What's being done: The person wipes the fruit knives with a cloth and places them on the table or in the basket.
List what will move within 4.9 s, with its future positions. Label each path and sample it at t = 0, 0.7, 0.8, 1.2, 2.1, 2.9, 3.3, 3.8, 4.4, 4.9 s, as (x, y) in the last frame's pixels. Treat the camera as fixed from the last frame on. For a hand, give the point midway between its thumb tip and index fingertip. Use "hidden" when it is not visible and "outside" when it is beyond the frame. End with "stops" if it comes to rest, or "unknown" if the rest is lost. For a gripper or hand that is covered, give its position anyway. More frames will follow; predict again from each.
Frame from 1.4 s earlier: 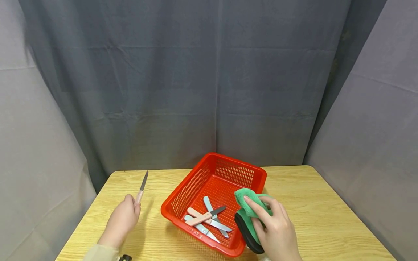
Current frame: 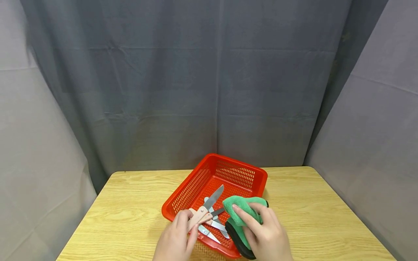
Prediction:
pink-handled fruit knife: (205, 207) (211, 213) (211, 213) (213, 213) (209, 210) (210, 211) (211, 212) (210, 211) (209, 214) (213, 214)
green cloth with black edge: (243, 222) (234, 221) (234, 221) (241, 217) (238, 218) (233, 220) (241, 216) (242, 216) (230, 222) (240, 219)
left hand: (201, 218) (207, 219) (207, 220) (206, 221) (203, 219) (206, 218) (206, 221) (206, 221) (207, 222) (207, 224)
right hand: (245, 212) (231, 214) (232, 213) (240, 204) (238, 209) (231, 209) (241, 203) (241, 204) (227, 215) (239, 205)

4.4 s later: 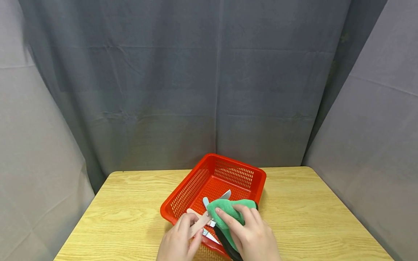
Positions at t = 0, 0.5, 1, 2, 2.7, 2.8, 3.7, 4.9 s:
green cloth with black edge: (229, 223) (240, 219) (247, 215) (237, 219) (231, 222) (232, 222) (244, 218) (246, 218)
right hand: (227, 216) (238, 205) (247, 202) (237, 209) (228, 216) (229, 215) (242, 208) (243, 203)

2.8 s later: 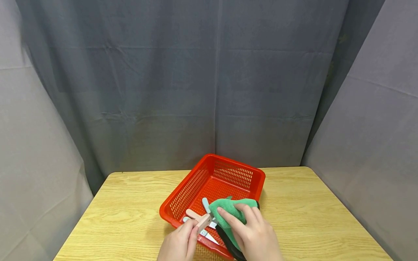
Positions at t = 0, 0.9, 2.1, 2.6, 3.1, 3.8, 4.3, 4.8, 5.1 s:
pink-handled fruit knife: (210, 217) (209, 215) (211, 216) (209, 218) (210, 217) (210, 214) (205, 202) (206, 197) (205, 198)
green cloth with black edge: (231, 223) (243, 219) (245, 218) (230, 223) (237, 223) (251, 216) stops
left hand: (206, 222) (203, 223) (205, 226) (203, 225) (204, 226) (204, 224) (202, 209) (204, 202) (204, 202)
right hand: (228, 215) (241, 208) (242, 203) (228, 219) (233, 212) (249, 203) (255, 204) stops

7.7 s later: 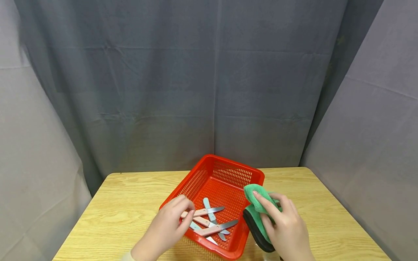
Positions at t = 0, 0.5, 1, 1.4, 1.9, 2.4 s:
green cloth with black edge: (261, 215) (284, 213) (294, 217) (298, 218) (297, 224) (296, 227)
left hand: (200, 210) (200, 211) (197, 213) (195, 214) stops
right hand: (262, 200) (280, 196) (288, 201) (290, 202) (289, 208) (288, 212)

